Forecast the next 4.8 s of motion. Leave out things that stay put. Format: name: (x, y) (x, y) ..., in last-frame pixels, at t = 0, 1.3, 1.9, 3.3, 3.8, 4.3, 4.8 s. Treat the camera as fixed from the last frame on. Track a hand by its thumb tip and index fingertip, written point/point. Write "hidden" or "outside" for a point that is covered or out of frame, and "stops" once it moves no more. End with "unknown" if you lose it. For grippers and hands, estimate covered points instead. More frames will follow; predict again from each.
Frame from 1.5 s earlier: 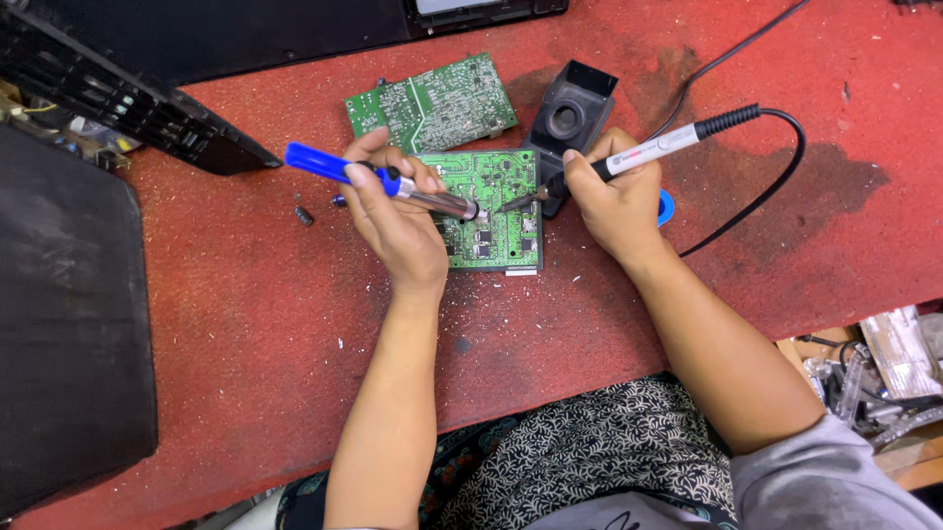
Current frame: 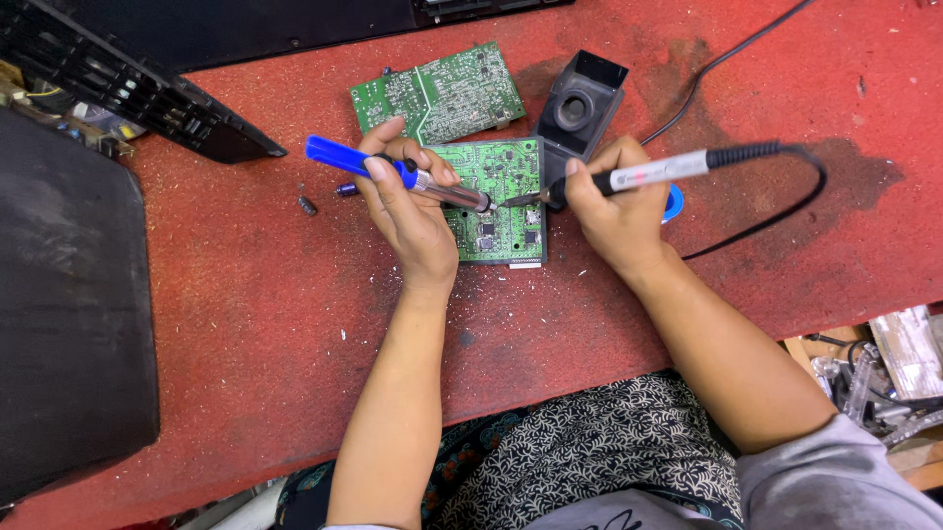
square green circuit board with brown reverse side: (488, 202) (488, 202) (488, 202) (488, 202) (470, 161) (470, 184) (462, 200)
blue and silver desoldering pump: (401, 174) (409, 175) (403, 162) (352, 197) (332, 188) (328, 179) (333, 174)
white and black soldering iron: (637, 175) (630, 195) (708, 159) (631, 116) (635, 104) (635, 126) (650, 116)
left hand: (373, 164)/(393, 124) (385, 167)/(401, 121) (428, 136)/(402, 107) (362, 129)/(379, 152) (347, 123)/(353, 113) (377, 131)/(366, 132) (378, 139)/(360, 129)
right hand: (573, 161)/(589, 176) (566, 172)/(584, 193) (656, 118)/(670, 145) (633, 108)/(603, 96) (660, 90)/(625, 74) (666, 108)/(628, 104) (675, 93)/(634, 97)

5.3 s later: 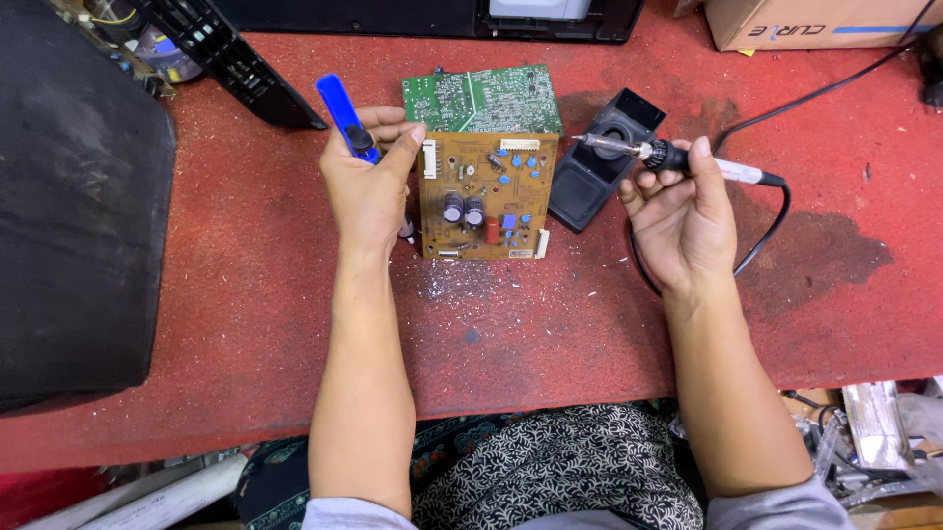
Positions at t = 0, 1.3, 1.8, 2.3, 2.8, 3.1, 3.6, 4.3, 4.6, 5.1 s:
blue and silver desoldering pump: (368, 159) (383, 186) (391, 185) (383, 182) (388, 187) (387, 187) (383, 182) stops
white and black soldering iron: (684, 160) (692, 156) (675, 164) (658, 132) (675, 150) (674, 149) (678, 149) (680, 145) (671, 152) (676, 147)
left hand: (419, 128)/(400, 113) (421, 170)/(397, 192) (429, 188)/(423, 167) (415, 185)/(407, 156) (419, 193)/(409, 169) (418, 192)/(408, 166) (420, 187)/(409, 153) (425, 181)/(415, 143) (419, 177)/(407, 140) (420, 173)/(413, 135)
right hand: (703, 144)/(674, 141) (709, 135)/(684, 145) (666, 146)/(664, 156) (637, 111)/(640, 122) (659, 128)/(659, 139) (658, 126)/(659, 138) (661, 129)/(661, 140) (664, 124)/(665, 137) (649, 137)/(653, 150) (656, 130)/(658, 143)

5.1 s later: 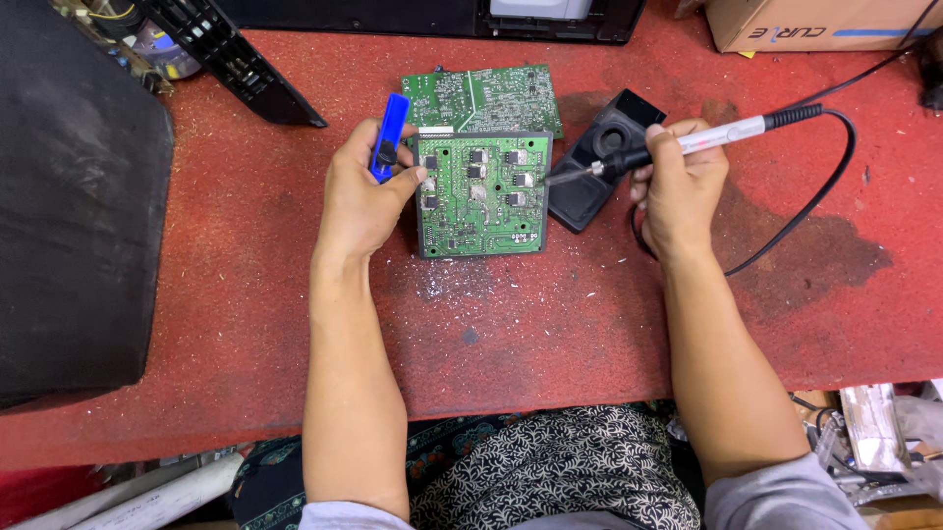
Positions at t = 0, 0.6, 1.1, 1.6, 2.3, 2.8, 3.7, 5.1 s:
right hand: (656, 130)/(658, 142) (673, 120)/(673, 133) (662, 124)/(662, 139) (659, 118)/(657, 132) (661, 122)/(659, 136) stops

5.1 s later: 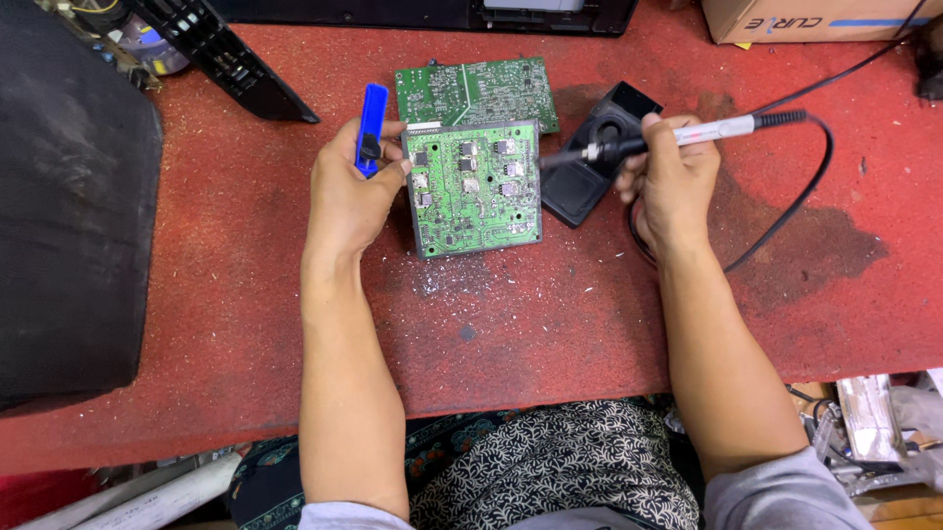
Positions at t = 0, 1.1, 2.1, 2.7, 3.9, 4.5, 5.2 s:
white and black soldering iron: (669, 138) (668, 133) (670, 134) (649, 189) (604, 197) stops
right hand: (650, 119)/(650, 133) (651, 112)/(650, 126) (649, 116)/(650, 129) (610, 165)/(629, 164) (569, 172)/(584, 171) (569, 166)/(583, 166) (568, 163)/(579, 166)

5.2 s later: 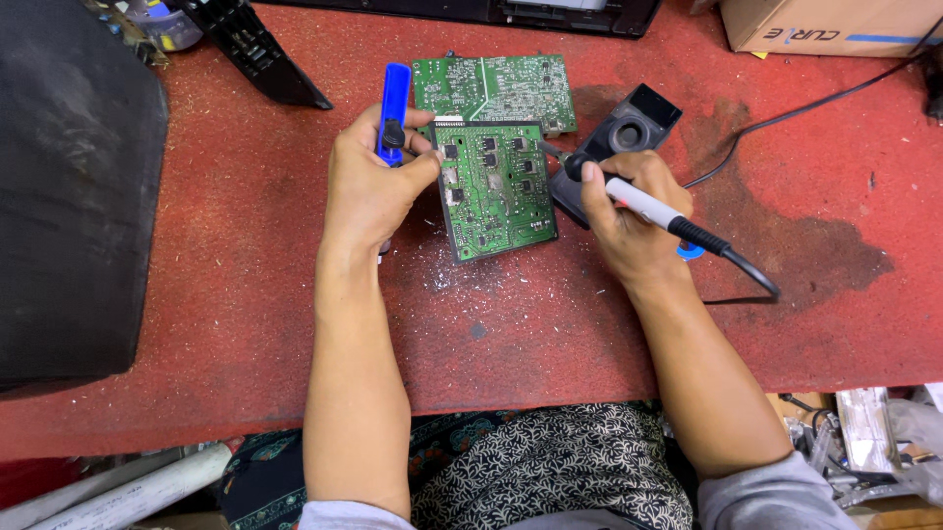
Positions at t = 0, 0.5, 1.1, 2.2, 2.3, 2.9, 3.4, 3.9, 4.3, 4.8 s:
white and black soldering iron: (623, 193) (627, 192) (629, 188) (651, 202) (674, 194) (697, 146) (686, 150) stops
right hand: (592, 161)/(603, 165) (594, 161)/(607, 165) (595, 157)/(608, 163) (616, 170)/(625, 180) (639, 159)/(644, 173) (697, 118)/(687, 140) (678, 125)/(673, 141) (681, 125)/(675, 141) (671, 130)/(668, 144) (671, 128)/(669, 142)

